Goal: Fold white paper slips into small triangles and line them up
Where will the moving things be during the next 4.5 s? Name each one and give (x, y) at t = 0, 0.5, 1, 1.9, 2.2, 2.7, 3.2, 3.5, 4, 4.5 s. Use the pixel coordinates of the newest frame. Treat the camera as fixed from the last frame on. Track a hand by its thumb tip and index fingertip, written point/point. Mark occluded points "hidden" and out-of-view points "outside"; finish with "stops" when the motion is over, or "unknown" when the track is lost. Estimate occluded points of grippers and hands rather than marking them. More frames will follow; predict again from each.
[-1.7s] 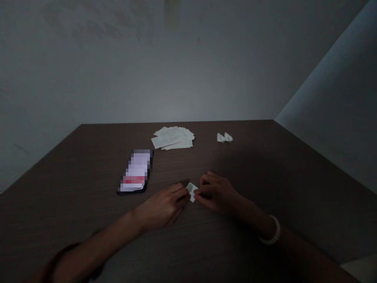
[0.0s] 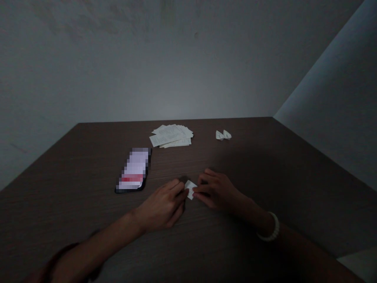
left hand: (183, 204)/(189, 197) (183, 200)/(183, 200) (183, 197)/(183, 199) (187, 194)/(187, 188) (189, 197)/(187, 189) (187, 200)/(188, 188) (187, 198)/(189, 189) (184, 196)/(191, 189) (183, 189)/(187, 189) (186, 192)/(189, 194)
right hand: (195, 195)/(196, 194) (195, 195)/(200, 190) (195, 194)/(200, 191) (195, 196)/(195, 184) (195, 197)/(189, 180) (198, 189)/(192, 180) (195, 197)/(195, 190) (193, 194)/(194, 192) (198, 186)/(195, 187) (195, 190)/(195, 191)

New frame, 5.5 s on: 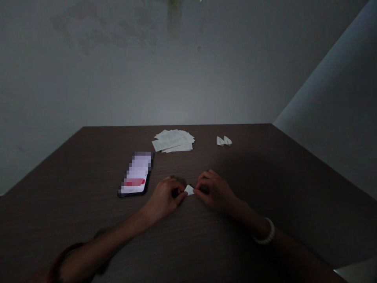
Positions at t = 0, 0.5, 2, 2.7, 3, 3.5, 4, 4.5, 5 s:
left hand: (185, 193)/(183, 196) (187, 195)/(188, 195) (187, 192)/(187, 197) (188, 190)/(181, 201) (187, 193)/(189, 190) (186, 196)/(191, 195) stops
right hand: (196, 191)/(198, 191) (194, 195)/(196, 191) (195, 190)/(196, 190) (195, 190)/(194, 190) (193, 190)/(193, 191) (198, 193)/(195, 194) (201, 199)/(191, 197) (201, 202)/(190, 198) (200, 201)/(192, 200)

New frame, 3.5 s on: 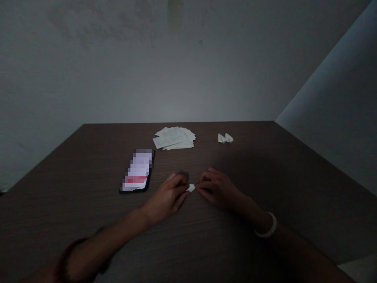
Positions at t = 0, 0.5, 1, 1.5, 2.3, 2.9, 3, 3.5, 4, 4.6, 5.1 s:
left hand: (188, 193)/(193, 192) (188, 194)/(192, 196) (187, 193)/(192, 195) (189, 196)/(192, 194) (186, 194)/(186, 197) (183, 191)/(184, 193) (183, 191)/(184, 192) (181, 190)/(183, 192) (182, 190)/(184, 192) stops
right hand: (199, 190)/(197, 190) (202, 195)/(193, 194) (203, 198)/(192, 195) (202, 198)/(194, 197) (196, 192)/(196, 191) (198, 195)/(191, 195) (199, 197)/(191, 196) (198, 197)/(190, 196) (201, 197)/(192, 197) (208, 198)/(206, 200) (195, 194)/(197, 191)

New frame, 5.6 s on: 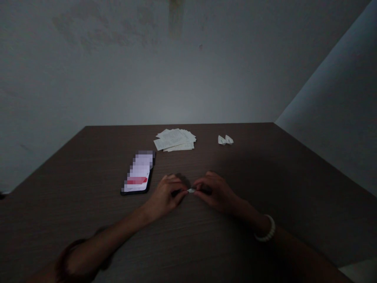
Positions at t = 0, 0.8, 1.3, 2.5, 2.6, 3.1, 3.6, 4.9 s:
left hand: (188, 193)/(188, 195) (188, 190)/(190, 188) (188, 189)/(192, 188) (189, 191)/(194, 188) (189, 191)/(195, 189) (189, 190)/(194, 188) (190, 190)/(190, 188) (185, 189)/(190, 189)

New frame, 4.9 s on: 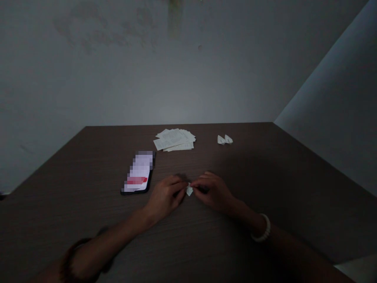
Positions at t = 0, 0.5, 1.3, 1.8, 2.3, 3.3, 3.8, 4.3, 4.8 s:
small folded white paper: (190, 189) (191, 190) (190, 190) (191, 182) (188, 186) stops
left hand: (185, 189)/(190, 188) (188, 193)/(191, 195) (188, 192)/(188, 191) (189, 190)/(190, 189) (190, 190)/(184, 199) (186, 189)/(187, 193) (187, 190)/(191, 191) stops
right hand: (195, 189)/(191, 188) (196, 192)/(192, 191) (194, 191)/(193, 188) (195, 184)/(193, 177) (193, 187)/(192, 186) (196, 187)/(196, 189) stops

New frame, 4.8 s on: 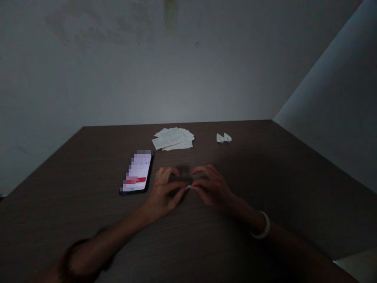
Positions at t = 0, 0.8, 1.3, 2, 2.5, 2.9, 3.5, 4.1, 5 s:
small folded white paper: (189, 186) (188, 187) (190, 186) (189, 185) (190, 184) (190, 183) (189, 180) (190, 178) (188, 184)
left hand: (185, 188)/(187, 189) (185, 186)/(185, 189) (185, 188)/(187, 188) (184, 187)/(188, 186) (186, 190)/(187, 188) (186, 188)/(186, 172) (187, 186)/(182, 171) (184, 185)/(182, 171) (181, 189)/(188, 186)
right hand: (196, 186)/(193, 188) (193, 188)/(193, 189) (193, 188)/(192, 188) (196, 185)/(193, 187) (196, 185)/(195, 187) (198, 182)/(195, 185) (192, 189)/(192, 180) (200, 181)/(197, 170) (202, 185)/(189, 183)

